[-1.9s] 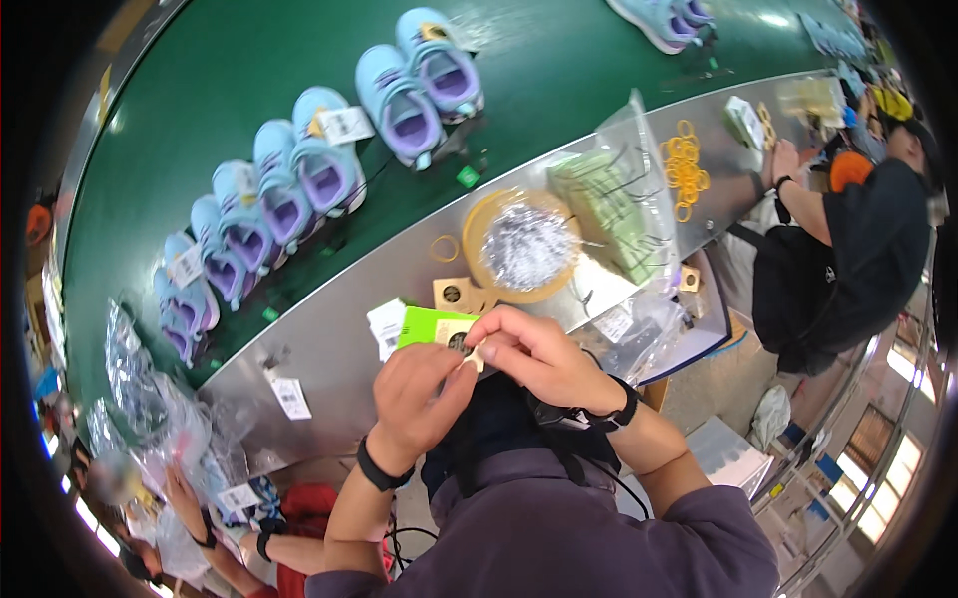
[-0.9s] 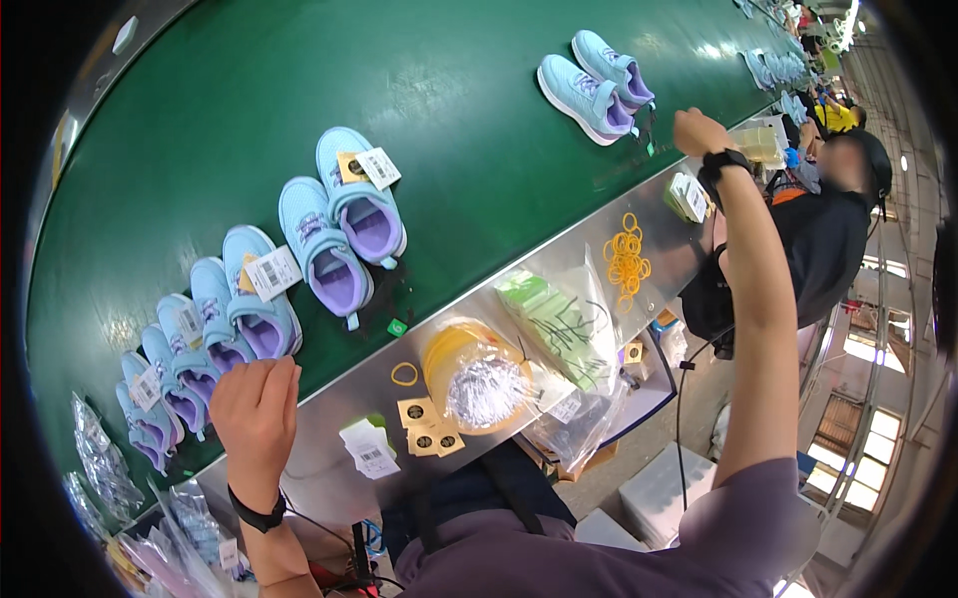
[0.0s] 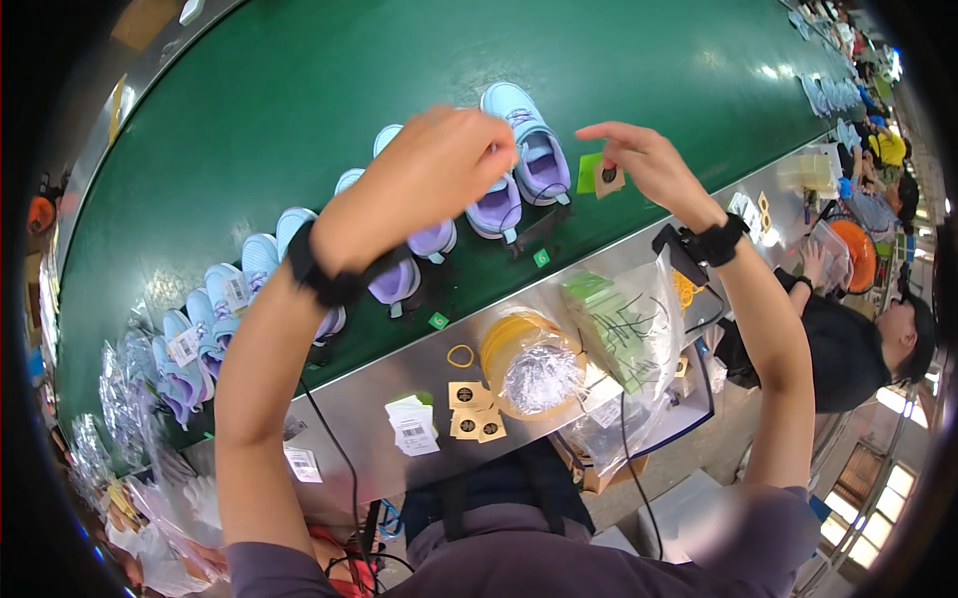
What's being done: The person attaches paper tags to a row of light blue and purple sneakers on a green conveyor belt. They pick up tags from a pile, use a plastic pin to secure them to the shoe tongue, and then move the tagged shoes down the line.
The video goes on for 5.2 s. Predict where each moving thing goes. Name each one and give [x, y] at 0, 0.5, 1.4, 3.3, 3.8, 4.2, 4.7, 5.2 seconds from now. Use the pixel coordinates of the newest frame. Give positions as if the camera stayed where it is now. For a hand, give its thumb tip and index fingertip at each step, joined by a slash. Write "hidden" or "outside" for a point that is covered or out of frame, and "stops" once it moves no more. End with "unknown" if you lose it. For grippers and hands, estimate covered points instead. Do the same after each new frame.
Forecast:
set of green-backed barcode tag and brown tag on a pin: [600, 173] [546, 132] [515, 126] [484, 184] stops
left hand: [500, 158]/[489, 156] [511, 132]/[517, 133] [489, 104]/[496, 107] [382, 403]/[376, 393] [384, 408]/[371, 395] [385, 402]/[369, 390] [518, 444]/[519, 432] [551, 457]/[554, 447]
right hand: [610, 150]/[583, 138] [547, 117]/[542, 112] [534, 85]/[519, 87] unknown

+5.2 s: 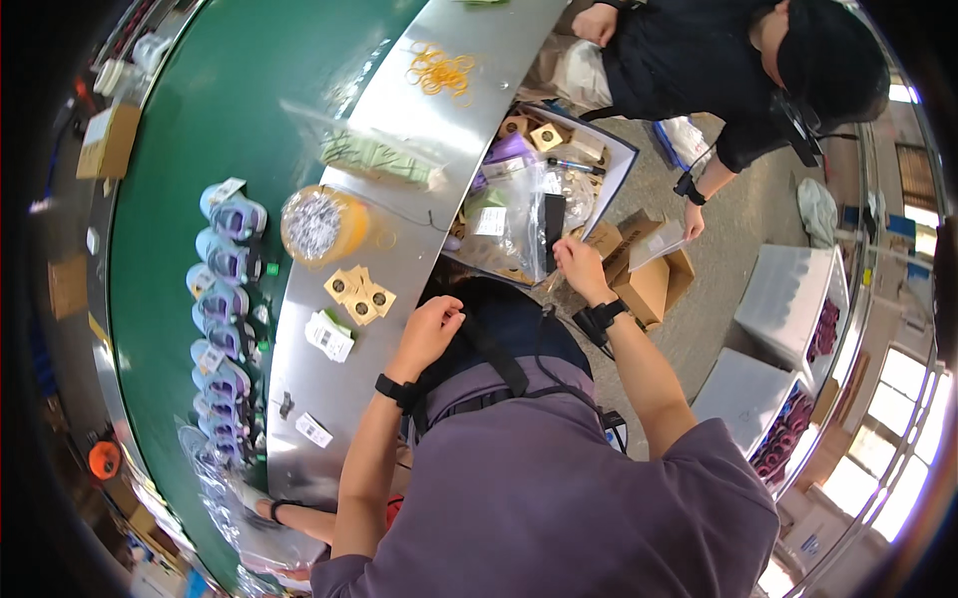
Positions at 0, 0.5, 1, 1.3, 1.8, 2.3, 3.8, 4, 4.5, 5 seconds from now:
bunch of brown paper tags: hidden hidden hidden hidden hidden [562, 216] [461, 177] [361, 262] [357, 264] [358, 255]
left hand: [460, 316]/[458, 306] [451, 313]/[449, 305] [444, 313]/[441, 304] [434, 318]/[431, 309] [417, 325]/[414, 319] [411, 317]/[409, 310] [427, 299]/[424, 290] [407, 281]/[409, 276] [394, 276]/[403, 271] [395, 278]/[396, 287]
right hand: [558, 248]/[556, 248] [564, 218]/[572, 210] [578, 205]/[579, 204] [561, 198]/[568, 194] [545, 202]/[554, 191] [543, 213]/[552, 205] [475, 184]/[478, 153] [365, 263]/[348, 243] [367, 253]/[350, 225] [424, 263]/[414, 257]

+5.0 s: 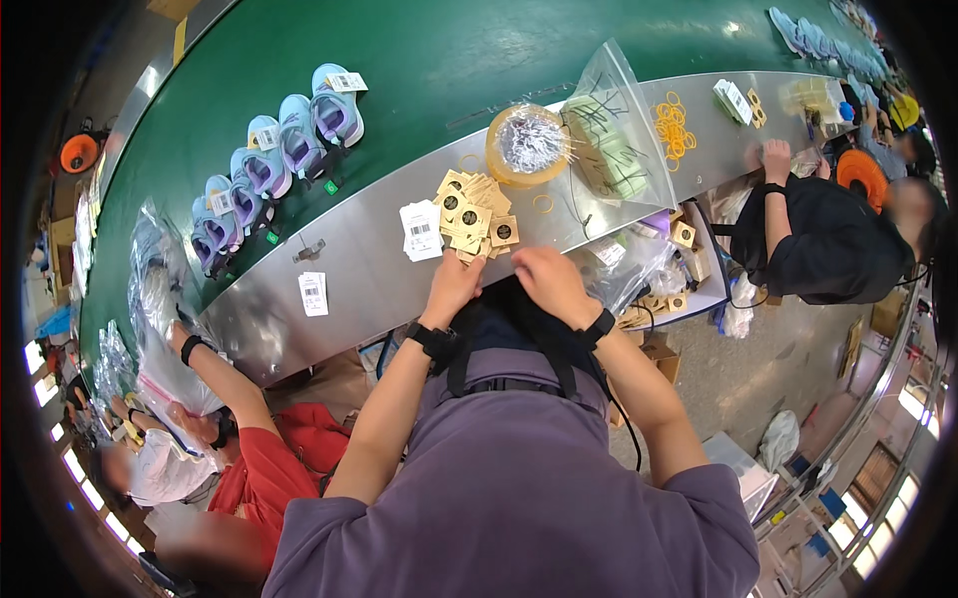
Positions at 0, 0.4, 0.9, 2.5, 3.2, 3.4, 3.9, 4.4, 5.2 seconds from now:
bunch of brown paper tags: [473, 215] [488, 201] stops
stack of white barcode tags: [421, 230] [421, 230] [421, 230] [421, 230] [421, 230] [421, 230] [445, 209] [434, 204] [419, 270]
left hand: [481, 257]/[472, 262] [466, 262]/[474, 252] [461, 284]/[475, 284] [428, 299]/[411, 279] [414, 263]/[404, 233] [457, 240]/[437, 207] [441, 200]/[414, 194] [430, 223]/[415, 213] [428, 253]/[425, 235]
right hand: [523, 272]/[519, 259] [550, 311]/[553, 301] [576, 416]/[573, 416] [569, 338]/[572, 334] [548, 232]/[547, 216] [551, 284]/[548, 265] [458, 249]/[459, 212] [482, 270]/[473, 259] [447, 269]/[414, 233]

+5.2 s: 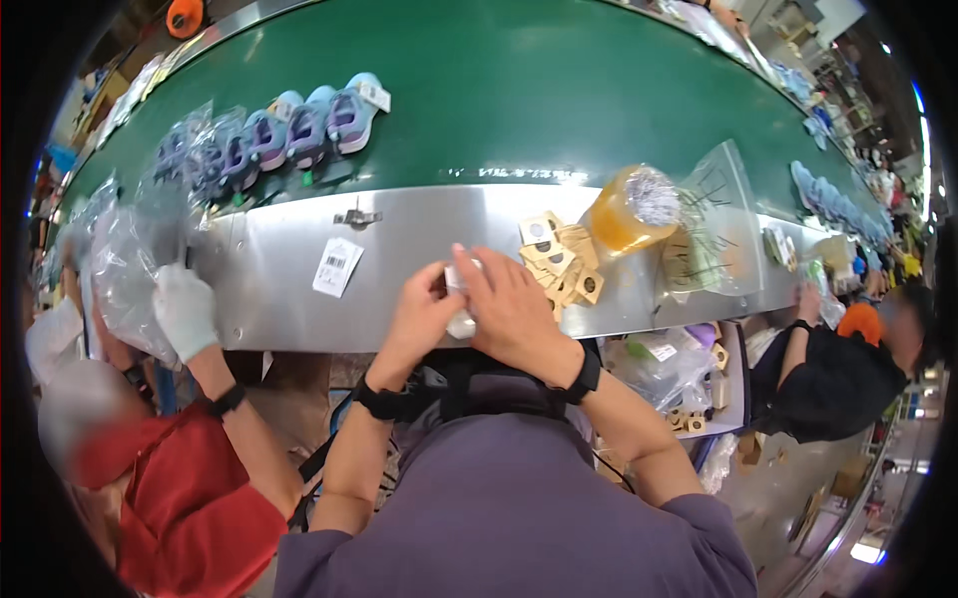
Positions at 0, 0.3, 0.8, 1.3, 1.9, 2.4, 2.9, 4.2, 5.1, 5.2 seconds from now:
bunch of brown paper tags: [558, 260] [556, 262] [559, 263] [557, 251] [557, 231] stops
stack of white barcode tags: [460, 296] [441, 247] [466, 242] stops
brown paper tag with black emblem: hidden hidden hidden hidden [557, 288] [563, 284] [581, 282] hidden hidden hidden
left hand: [464, 293]/[468, 272] [438, 240]/[431, 228] [544, 319]/[569, 238] [550, 298]/[563, 227] [438, 243]/[412, 245] [448, 238]/[430, 240] [425, 230]/[422, 233] [654, 243]/[653, 236] [651, 239]/[651, 231] [657, 241]/[662, 233]
right hand: [477, 321]/[472, 252] [553, 317]/[561, 263] [580, 314]/[579, 244] [566, 303]/[573, 244] [564, 285]/[584, 288] [568, 284]/[576, 288] [595, 279]/[587, 276] [745, 260]/[750, 261] [668, 264]/[672, 255] [677, 257]/[681, 250]

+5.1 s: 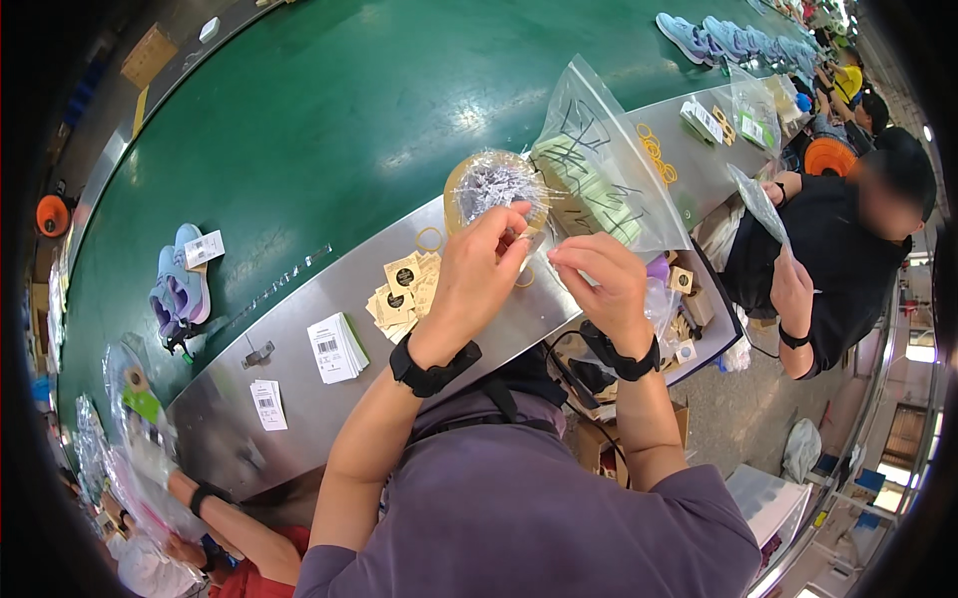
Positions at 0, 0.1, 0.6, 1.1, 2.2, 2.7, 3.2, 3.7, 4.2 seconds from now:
bunch of brown paper tags: [407, 293] [407, 293] [407, 293] [407, 293] [407, 293] [424, 296] [421, 302] [423, 304] [436, 298]
white barcode tag with green back: hidden hidden [504, 282] [497, 289] [466, 302] [546, 357] [504, 315] hidden hidden
brown paper tag with black emblem: hidden hidden hidden hidden [488, 317] [503, 327] [515, 335] hidden hidden
left hand: [524, 242]/[519, 232] [532, 242]/[535, 229] [487, 258]/[480, 242] [486, 276]/[477, 267] [498, 356]/[502, 346] [468, 345]/[473, 269] [473, 342]/[460, 275] [468, 362]/[439, 288] [461, 348]/[431, 277]
right hand: [560, 261]/[559, 253] [565, 257]/[565, 251] [555, 268]/[553, 251] [523, 274]/[530, 268] [516, 322]/[510, 306] [528, 330]/[526, 327] [519, 323]/[520, 318] [491, 329]/[469, 260] [479, 312]/[462, 264]

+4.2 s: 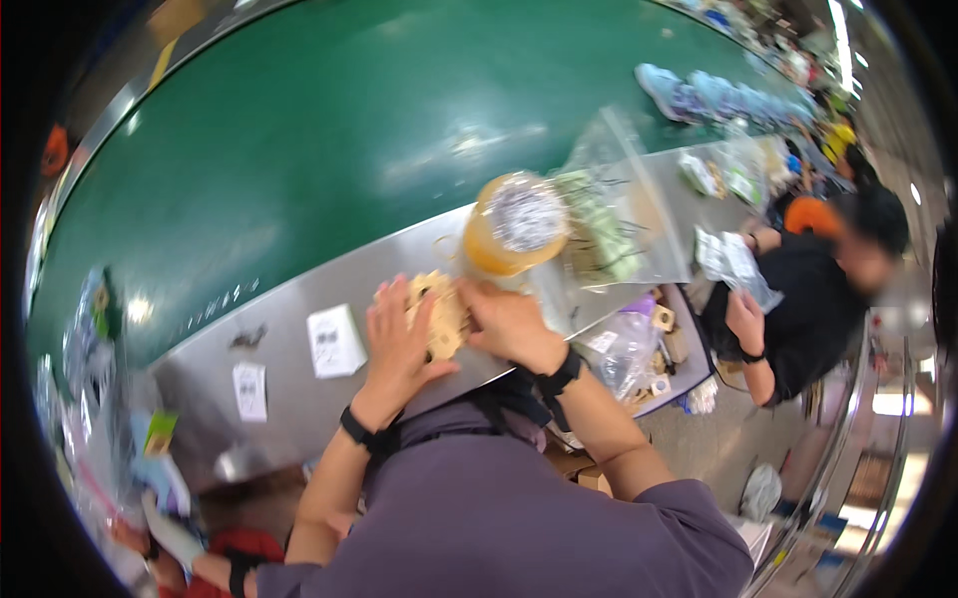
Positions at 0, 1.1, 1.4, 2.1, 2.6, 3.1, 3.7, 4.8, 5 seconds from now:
pair of light blue and purple sneakers: [669, 93] [669, 93] [658, 94] [508, 88] [491, 91] [466, 119] [345, 163] [336, 184] [336, 184]
white barcode tag with green back: hidden hidden hidden [599, 31] [805, 352] [682, 293] hidden [397, 156] [392, 154]
left hand: [451, 366]/[433, 291] [279, 275]/[275, 208] [294, 252]/[272, 204] unknown
right hand: [474, 333]/[463, 283] [715, 136]/[721, 140] [673, 105]/[687, 113] [627, 34]/[599, 21] [839, 316]/[843, 292] [753, 253]/[747, 233] outside/[476, 2] [381, 138]/[380, 141] [376, 132]/[376, 134]

